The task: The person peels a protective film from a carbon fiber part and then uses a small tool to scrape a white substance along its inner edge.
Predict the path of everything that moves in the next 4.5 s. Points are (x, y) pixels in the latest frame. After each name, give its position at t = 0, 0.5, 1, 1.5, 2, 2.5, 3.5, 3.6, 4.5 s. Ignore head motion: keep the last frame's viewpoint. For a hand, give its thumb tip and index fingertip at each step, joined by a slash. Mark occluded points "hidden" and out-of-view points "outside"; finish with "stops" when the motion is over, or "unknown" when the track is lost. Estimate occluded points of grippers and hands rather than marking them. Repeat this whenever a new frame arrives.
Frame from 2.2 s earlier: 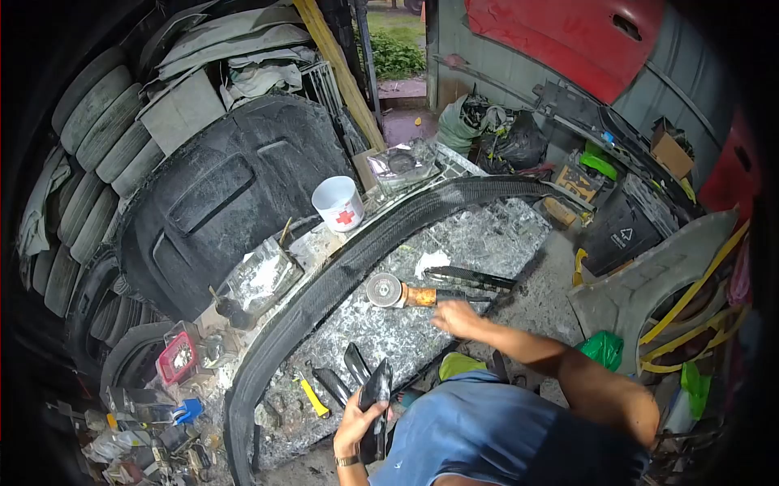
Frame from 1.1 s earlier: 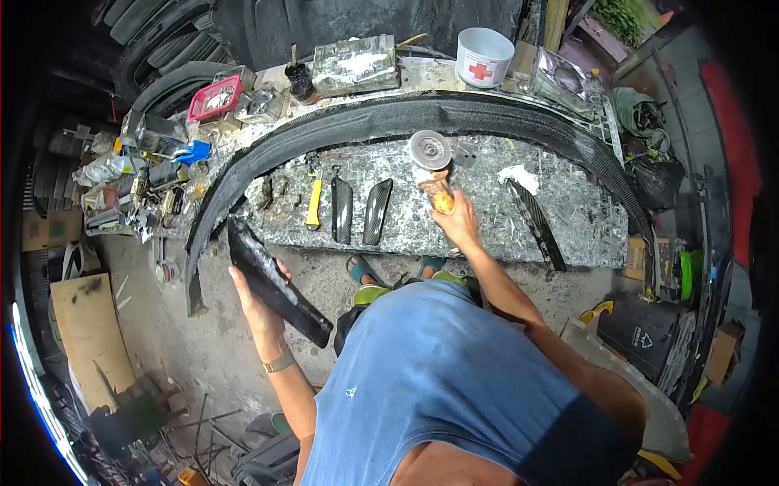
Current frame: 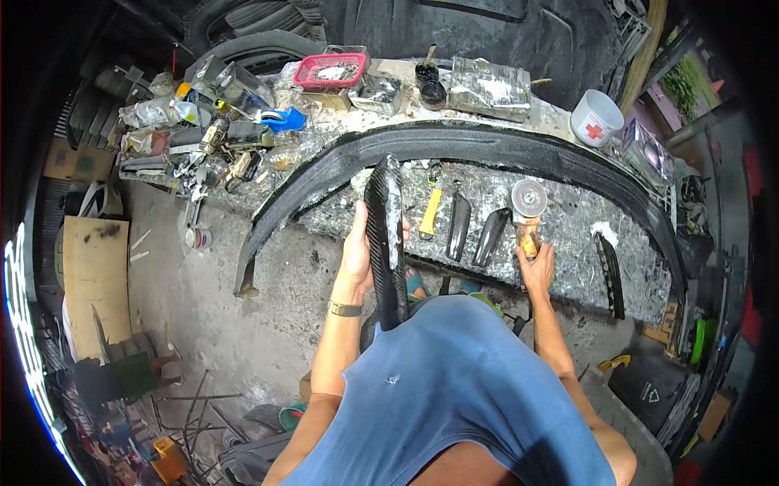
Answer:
long carbon fiber trim part with white residue: (387, 241) (454, 276) (427, 238) (416, 258) (417, 298) (414, 299) stops
small metal scraper blade: hidden hidden (521, 246) (493, 304) hidden hidden hidden hidden hidden
left hand: (356, 199)/(399, 210) (469, 236)/(471, 271) (356, 260)/(381, 264) (350, 232)/(417, 224) (345, 288)/(404, 267) (345, 285)/(401, 266) (352, 282)/(403, 267) (346, 284)/(400, 266) (352, 287)/(402, 271)
right hand: (520, 247)/(542, 243) (529, 240)/(515, 236) (503, 242)/(494, 247) (509, 309)/(496, 286) (506, 324)/(482, 317) (497, 325)/(474, 318) (491, 323)/(478, 309) (489, 326)/(474, 311) (483, 325)/(469, 317)

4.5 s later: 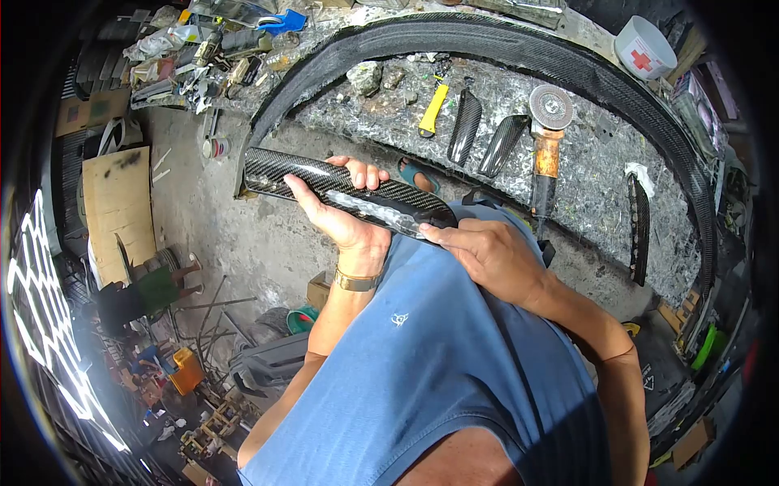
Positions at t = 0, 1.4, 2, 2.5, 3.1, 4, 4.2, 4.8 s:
long carbon fiber trim part with white residue: (349, 196) (344, 196) (341, 194) (342, 190) (334, 186) (336, 175) (335, 172) (315, 163)
small metal scraper blade: hidden (434, 233) (429, 229) (428, 226) (421, 218) (418, 205) (420, 206) (405, 200)
left hand: (280, 179)/(342, 160) (268, 187)/(330, 160) (268, 185)/(330, 160) (275, 179)/(337, 160) (273, 173)/(330, 156) (271, 164)/(327, 145) (272, 163)/(331, 142) (244, 173)/(308, 131)
right hand: (452, 243)/(436, 229) (453, 233)/(459, 246) (447, 226)/(453, 248) (445, 228)/(452, 250) (433, 214)/(449, 226) (432, 202)/(446, 207) (434, 208)/(451, 224) (421, 207)/(443, 233)

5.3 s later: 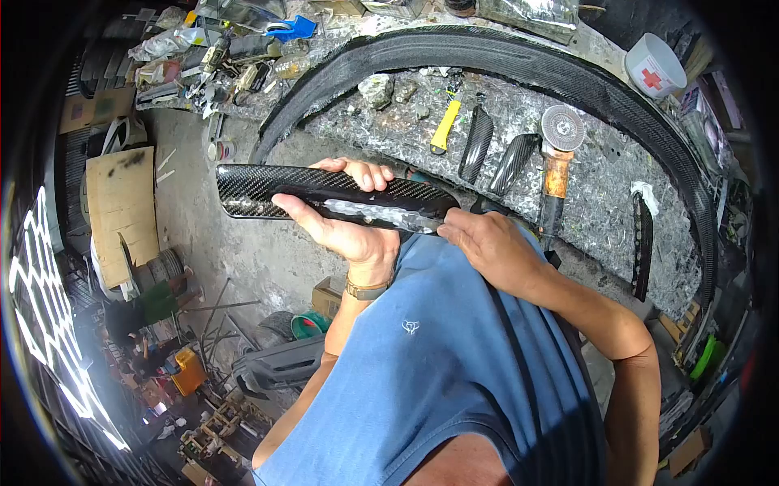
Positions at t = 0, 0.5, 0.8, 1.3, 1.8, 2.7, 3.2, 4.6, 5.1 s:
long carbon fiber trim part with white residue: (338, 199) (351, 200) (346, 196) (361, 206) (359, 214) (348, 219) (345, 215) (363, 217) (362, 217)
small metal scraper blade: (428, 224) (437, 226) (424, 228) (430, 234) (439, 222) (419, 252) (430, 246) (427, 251) (426, 251)
left hand: (269, 205)/(340, 163) (270, 187)/(335, 163) (264, 193)/(333, 162) (292, 188)/(351, 172) (274, 200)/(339, 177) (258, 229)/(329, 186) (266, 228)/(339, 181) (282, 205)/(351, 186) (286, 209)/(356, 187)
right hand: (440, 225)/(459, 236) (456, 236)/(455, 229) (447, 240)/(436, 223) (448, 246)/(434, 231) (447, 236)/(442, 204) (452, 264)/(436, 243) (446, 255)/(431, 240) (455, 267)/(443, 250) (450, 259)/(436, 242)

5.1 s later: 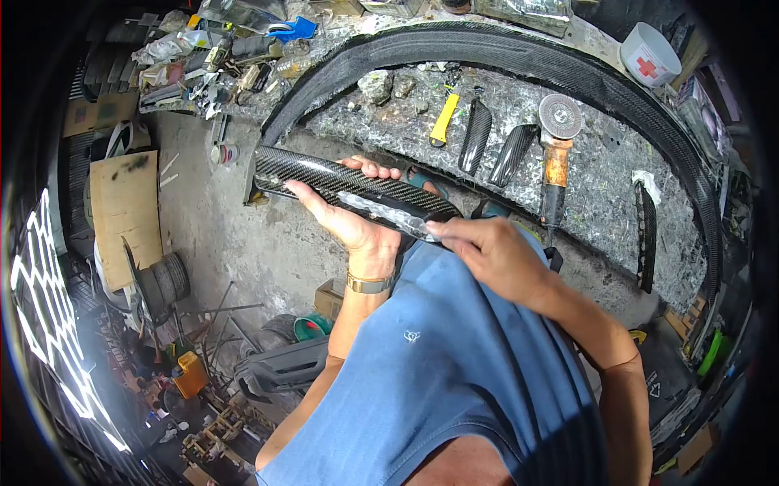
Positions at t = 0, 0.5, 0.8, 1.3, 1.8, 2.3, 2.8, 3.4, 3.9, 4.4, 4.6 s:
long carbon fiber trim part with white residue: (358, 194) (363, 191) (367, 192) (374, 185) (368, 185) (374, 185) (378, 176) (381, 174) (372, 178) (362, 180) (364, 184)
small metal scraper blade: (424, 228) (417, 222) (482, 162) (478, 183) (454, 236) (455, 231) (475, 233) (468, 233) (449, 234) stops
left hand: (283, 187)/(352, 165) (292, 178)/(356, 162) (284, 171)/(350, 156) (304, 160)/(374, 152) (302, 166)/(370, 150) (312, 162)/(377, 154) (309, 154)/(380, 142) (299, 159)/(385, 132) (295, 165)/(372, 136) (286, 178)/(364, 140) (286, 178)/(365, 143)
right hand: (448, 236)/(433, 218) (445, 225)/(427, 208) (494, 183)/(493, 176) (485, 215)/(489, 188) (477, 243)/(465, 221) (485, 244)/(470, 223) (459, 241)/(448, 205) (488, 257)/(478, 222) (472, 241)/(451, 225) (468, 246)/(453, 232) (476, 246)/(462, 227)

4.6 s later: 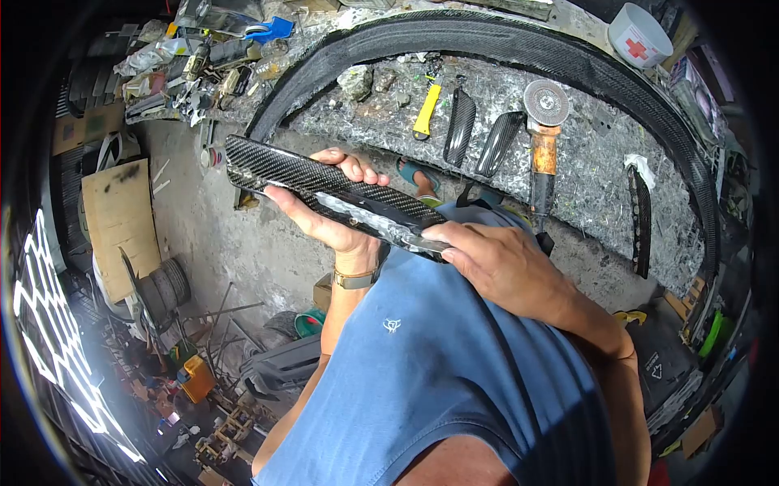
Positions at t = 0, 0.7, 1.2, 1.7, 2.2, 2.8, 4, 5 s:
small metal scraper blade: (426, 244) (418, 247) (418, 247) (416, 252) (416, 252) (416, 253) (438, 217) (440, 241)
left hand: (259, 197)/(334, 153) (269, 193)/(340, 154) (259, 205)/(330, 158) (262, 207)/(334, 164) (271, 208)/(340, 169) (266, 206)/(334, 168) (275, 179)/(331, 158) (277, 176)/(335, 159)
right hand: (455, 250)/(440, 232) (438, 253)/(425, 241) (446, 255)/(429, 239) (440, 259)/(423, 244) (442, 258)/(422, 239) (440, 259)/(418, 244) (471, 234)/(454, 201) (479, 244)/(469, 234)

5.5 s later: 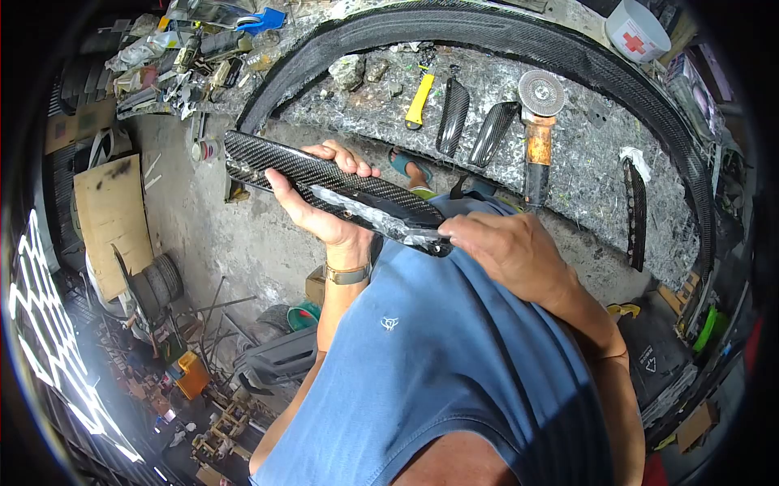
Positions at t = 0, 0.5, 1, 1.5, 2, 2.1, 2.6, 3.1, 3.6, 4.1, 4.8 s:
long carbon fiber trim part with white residue: (337, 191) (335, 191) (333, 193) (340, 193) (346, 190) (343, 191) (340, 190) (337, 189) (329, 185) (337, 189) (343, 150)
small metal scraper blade: (425, 232) (429, 228) (417, 226) (459, 172) (416, 214) (410, 222) (401, 226) (403, 223) (399, 224) (484, 144) (480, 96)
left hand: (263, 173)/(326, 153) (259, 179)/(326, 150) (266, 174)/(330, 150) (265, 172)/(331, 150) (275, 165)/(334, 148) (273, 166)/(333, 148) (275, 171)/(335, 154) (274, 171)/(334, 152) (267, 173)/(329, 151) (259, 173)/(320, 148) (280, 137)/(305, 125)
right hand: (462, 237)/(452, 228) (478, 241)/(461, 223) (456, 241)/(440, 223) (486, 192)/(481, 168) (461, 227)/(437, 202) (453, 232)/(428, 211) (438, 236)/(415, 219) (427, 231)/(414, 217) (422, 224)/(405, 216) (497, 148)/(496, 141) (476, 101)/(480, 91)

